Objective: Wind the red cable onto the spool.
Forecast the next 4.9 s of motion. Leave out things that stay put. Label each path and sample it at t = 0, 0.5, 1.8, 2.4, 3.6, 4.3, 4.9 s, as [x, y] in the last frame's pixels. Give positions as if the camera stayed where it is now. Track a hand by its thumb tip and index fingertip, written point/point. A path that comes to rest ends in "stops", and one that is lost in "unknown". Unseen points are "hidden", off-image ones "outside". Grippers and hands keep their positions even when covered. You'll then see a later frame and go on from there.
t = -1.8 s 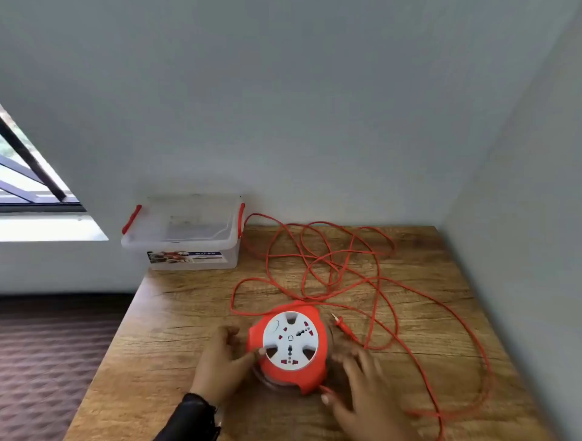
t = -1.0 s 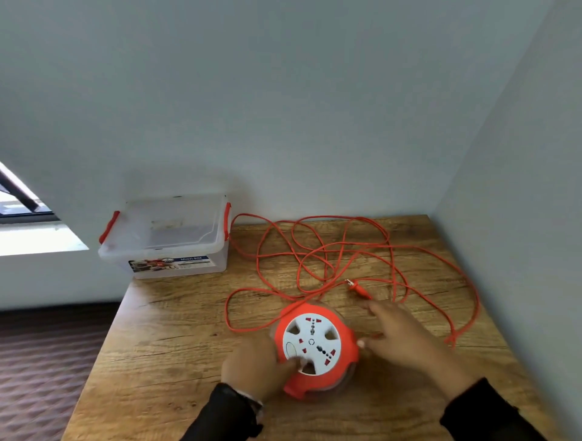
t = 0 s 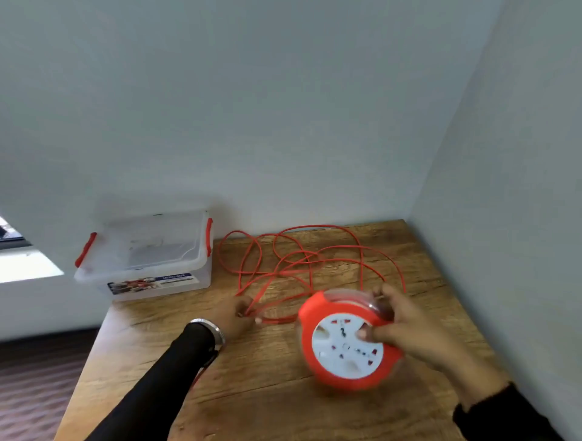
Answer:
red and white extension cord spool: [348, 342] [445, 208] [324, 290] [351, 312] [367, 273] [335, 283] [335, 300]
red cable with plug: [291, 271] [291, 284] [249, 331] stops
left hand: [261, 321]/[258, 316] [375, 335]/[366, 277] [319, 324]/[319, 320] [341, 342]/[331, 314] [377, 355]/[374, 339] [322, 285]/[314, 276] [315, 295]/[317, 284]
right hand: [358, 339]/[364, 304] [469, 214]/[455, 212] [336, 321]/[330, 315] [351, 337]/[338, 286] [370, 270]/[362, 282] [357, 274]/[356, 277] [340, 316]/[321, 288]

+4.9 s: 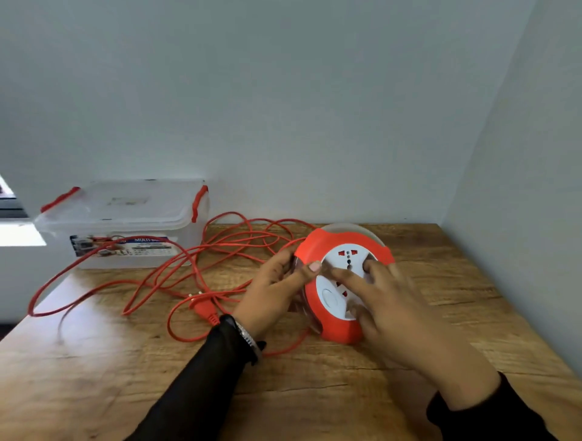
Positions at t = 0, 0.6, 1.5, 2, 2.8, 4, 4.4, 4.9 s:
red and white extension cord spool: [344, 278] [357, 275] [333, 270] [345, 267] [358, 258] [339, 266] [361, 259] [354, 260]
left hand: [317, 267]/[321, 257] [343, 299]/[329, 254] [313, 275]/[305, 247] [320, 286]/[316, 240] [347, 290]/[319, 249] [316, 277]/[312, 240] [332, 285]/[321, 250] [338, 288]/[315, 254]
right hand: [351, 304]/[326, 260] [340, 281]/[364, 241] [351, 306]/[325, 270] [354, 298]/[329, 260] [353, 268]/[350, 270] [341, 297]/[326, 254] [339, 273]/[368, 231] [347, 276]/[349, 266]

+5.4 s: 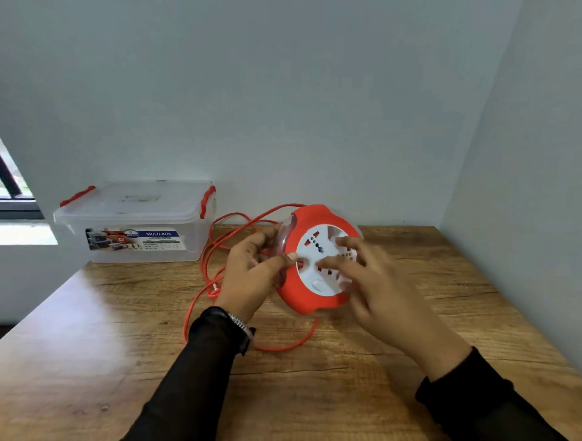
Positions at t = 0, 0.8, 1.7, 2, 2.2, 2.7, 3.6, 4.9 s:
red and white extension cord spool: [319, 258] [357, 253] [372, 242] [412, 232] [408, 234] [399, 263] [369, 240] [330, 257]
red cable with plug: [218, 264] [218, 264] [281, 245] [310, 272] [304, 280] [273, 255] [246, 262] [246, 262]
left hand: [299, 257]/[296, 228] [332, 274]/[321, 239] [342, 268]/[325, 250] [340, 309]/[313, 266] [300, 307]/[298, 289] [234, 243]/[230, 229] [361, 287]/[345, 273] [307, 257]/[310, 244]
right hand: [346, 283]/[320, 261] [346, 278]/[346, 235] [364, 241]/[384, 224] [398, 244]/[422, 213] [397, 248]/[418, 213] [396, 271]/[390, 235] [350, 258]/[372, 214] [344, 283]/[326, 238]

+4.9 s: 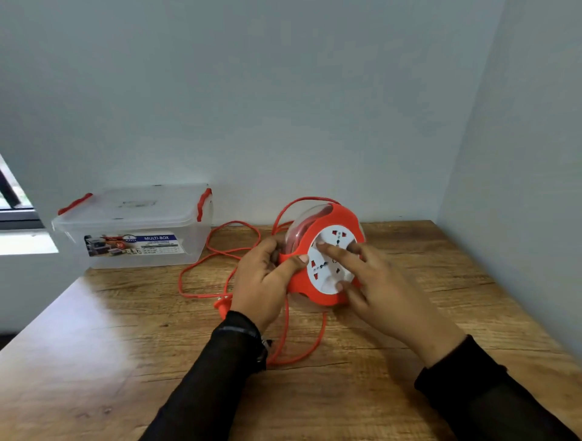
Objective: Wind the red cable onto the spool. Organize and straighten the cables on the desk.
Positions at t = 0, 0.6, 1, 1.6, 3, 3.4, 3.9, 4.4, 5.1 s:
red and white extension cord spool: [324, 254] [337, 252] [349, 243] [355, 241] [418, 298] [416, 296] [419, 301] stops
red cable with plug: [235, 256] [235, 256] [235, 256] [235, 256] [301, 280] [277, 280] [294, 281] [288, 328] [226, 377]
left hand: [303, 255]/[305, 242] [318, 260]/[314, 245] [327, 260]/[322, 248] [346, 277]/[327, 255] [301, 243]/[282, 250] [259, 236]/[238, 241] [291, 250]/[299, 247] [302, 281]/[294, 285] [3, 145]/[33, 155]
right hand: [340, 279]/[320, 235] [340, 276]/[328, 232] [338, 258]/[358, 215] [353, 243]/[352, 243] [385, 281]/[413, 281] [389, 275]/[424, 273] [403, 251]/[413, 244] [298, 289]/[286, 263] [220, 277]/[232, 254]

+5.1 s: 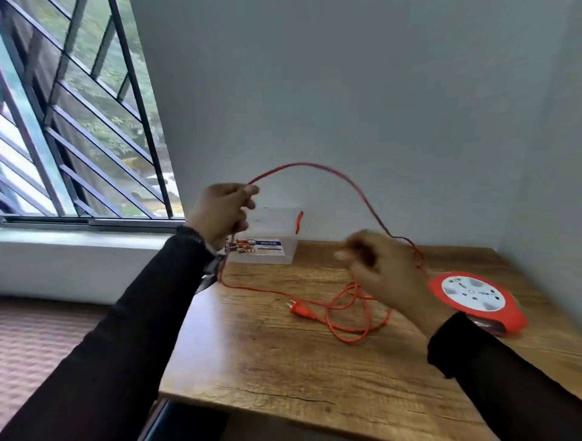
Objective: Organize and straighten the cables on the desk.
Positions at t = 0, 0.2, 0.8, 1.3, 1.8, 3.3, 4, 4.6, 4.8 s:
red cable with plug: [350, 293] [368, 264] [354, 278] [359, 263] [343, 257] [327, 260] [327, 278] [293, 282] [292, 279]
left hand: [250, 189]/[259, 193] [275, 166]/[282, 161] [276, 181]/[318, 227] [264, 196]/[272, 189] [214, 174]/[222, 169] [342, 268]/[311, 243] [311, 323]/[313, 319] [283, 315]/[284, 291] [279, 317]/[276, 302]
right hand: [340, 255]/[343, 246] [259, 270]/[269, 257] [295, 137]/[285, 148] [333, 225]/[336, 197] [310, 342]/[320, 324] [306, 171]/[305, 172] [369, 264]/[364, 262] [411, 302]/[394, 283] [408, 309]/[396, 284]

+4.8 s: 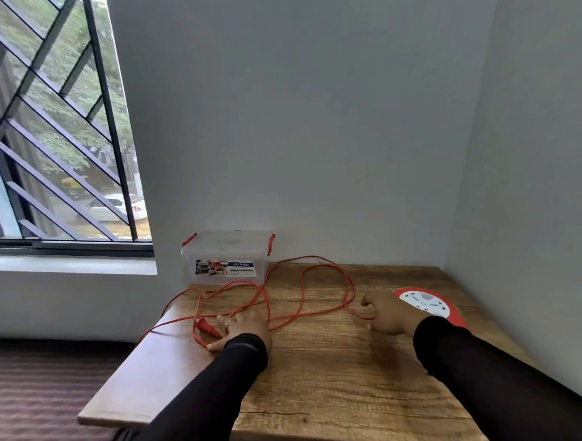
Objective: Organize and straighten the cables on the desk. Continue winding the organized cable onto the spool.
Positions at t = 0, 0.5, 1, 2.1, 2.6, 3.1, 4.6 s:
red and white extension cord spool: [429, 307] [429, 307] [440, 316] [358, 273] [363, 248] [364, 265] [359, 257]
red cable with plug: [264, 300] [292, 295] [283, 287] [242, 304] stops
left hand: [254, 336]/[250, 322] [326, 346]/[310, 337] [327, 298]/[322, 309] [352, 307]/[336, 289] [352, 289]/[340, 269] [357, 292]/[340, 266] [345, 287]/[338, 258]
right hand: [372, 321]/[361, 300] [386, 328]/[383, 304] [380, 342]/[386, 308] [361, 300]/[352, 272] [365, 282]/[361, 257] [358, 280]/[369, 256] [364, 292]/[347, 271]

